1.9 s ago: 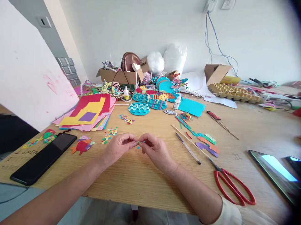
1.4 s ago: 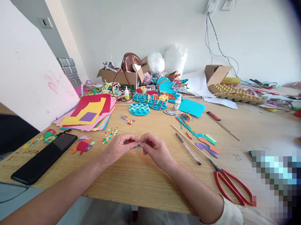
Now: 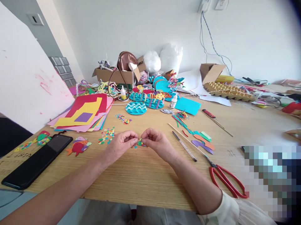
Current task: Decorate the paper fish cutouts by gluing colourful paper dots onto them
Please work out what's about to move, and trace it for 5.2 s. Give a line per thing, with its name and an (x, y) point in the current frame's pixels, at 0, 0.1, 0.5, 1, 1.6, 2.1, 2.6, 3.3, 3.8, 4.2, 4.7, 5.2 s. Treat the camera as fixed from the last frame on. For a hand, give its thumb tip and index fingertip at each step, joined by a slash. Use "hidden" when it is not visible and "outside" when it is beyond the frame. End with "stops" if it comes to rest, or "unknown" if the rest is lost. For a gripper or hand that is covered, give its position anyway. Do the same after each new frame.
pink paper dot: (140, 139) (139, 140) (138, 142) (136, 142) (136, 143) (136, 141) (136, 141) (136, 141) (137, 140) (135, 147) (133, 154) (133, 154)
left hand: (138, 140)/(138, 141) (139, 140)/(139, 141) (137, 143)/(138, 143) (133, 142)/(136, 144) (133, 142)/(135, 145) (135, 143)/(135, 141) (135, 144)/(136, 143) (137, 141)/(136, 143) (138, 142)/(137, 144) (139, 144)/(137, 144) (133, 143)/(135, 146) (134, 145)/(139, 146)
right hand: (141, 141)/(143, 140) (140, 143)/(142, 141) (138, 145)/(140, 143) (136, 145)/(139, 142) (136, 143)/(137, 143) (136, 141)/(138, 145) (136, 141)/(138, 145) (136, 142)/(138, 144) (137, 141)/(139, 145) (139, 145)/(138, 148) (138, 144)/(138, 145) (139, 146)/(140, 148)

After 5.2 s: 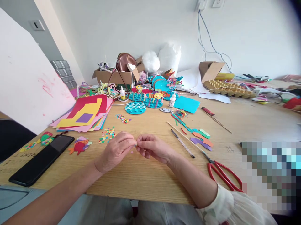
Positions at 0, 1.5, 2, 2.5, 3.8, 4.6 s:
pale green paper dot: (136, 144) (148, 136) (144, 138) (144, 138) (144, 139) hidden
right hand: (136, 143)/(138, 146) (149, 137)/(148, 139) (147, 139)/(145, 141) stops

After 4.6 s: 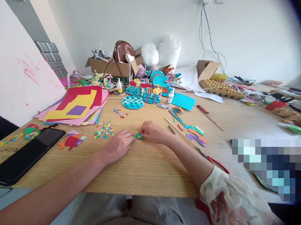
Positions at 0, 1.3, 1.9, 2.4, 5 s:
right hand: (144, 135)/(142, 136) (143, 135)/(141, 135) (143, 135)/(140, 137) (143, 134)/(141, 136) (158, 139)/(155, 139)

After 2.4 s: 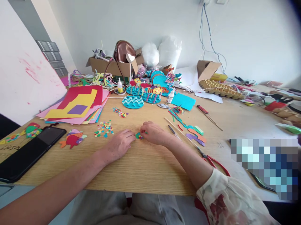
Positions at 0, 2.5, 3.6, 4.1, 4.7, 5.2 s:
right hand: (143, 133)/(141, 135) (157, 139)/(155, 138) unknown

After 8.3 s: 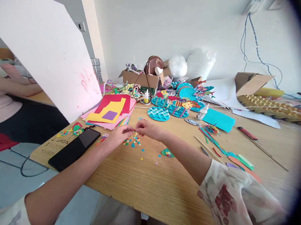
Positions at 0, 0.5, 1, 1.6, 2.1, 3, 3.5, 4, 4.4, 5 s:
red paper dot: (135, 130) (138, 132) (139, 133) (140, 133) (168, 146) (169, 149) (168, 149) (169, 149) (170, 146) (169, 149)
left hand: (135, 132)/(135, 132) (140, 133)/(139, 134) (140, 134)/(139, 135) (140, 134)/(140, 136) (141, 139)/(140, 143) (157, 156)/(162, 154) (157, 159)/(162, 155) stops
right hand: (136, 130)/(136, 132) (138, 131)/(140, 133) (144, 132)/(143, 133) (144, 133)/(142, 135) (172, 145)/(169, 147) (172, 150)/(169, 151) (172, 151)/(169, 151) (171, 150)/(169, 151) (174, 148)/(170, 149) (172, 149)/(168, 150)

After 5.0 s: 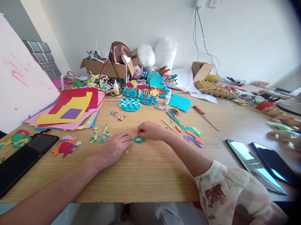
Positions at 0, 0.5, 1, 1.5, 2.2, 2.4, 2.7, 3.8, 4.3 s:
left hand: (129, 148)/(133, 144) (129, 148)/(133, 144) (129, 148)/(133, 144) (118, 134)/(125, 134) (128, 149)/(127, 153) (125, 149)/(126, 153) (127, 149)/(127, 152) stops
right hand: (142, 135)/(139, 137) (142, 135)/(139, 137) (142, 135)/(139, 137) (148, 131)/(144, 134) (158, 159)/(157, 166) (158, 161)/(157, 168) (158, 162)/(156, 167) (150, 159)/(147, 165) (151, 159)/(148, 165)

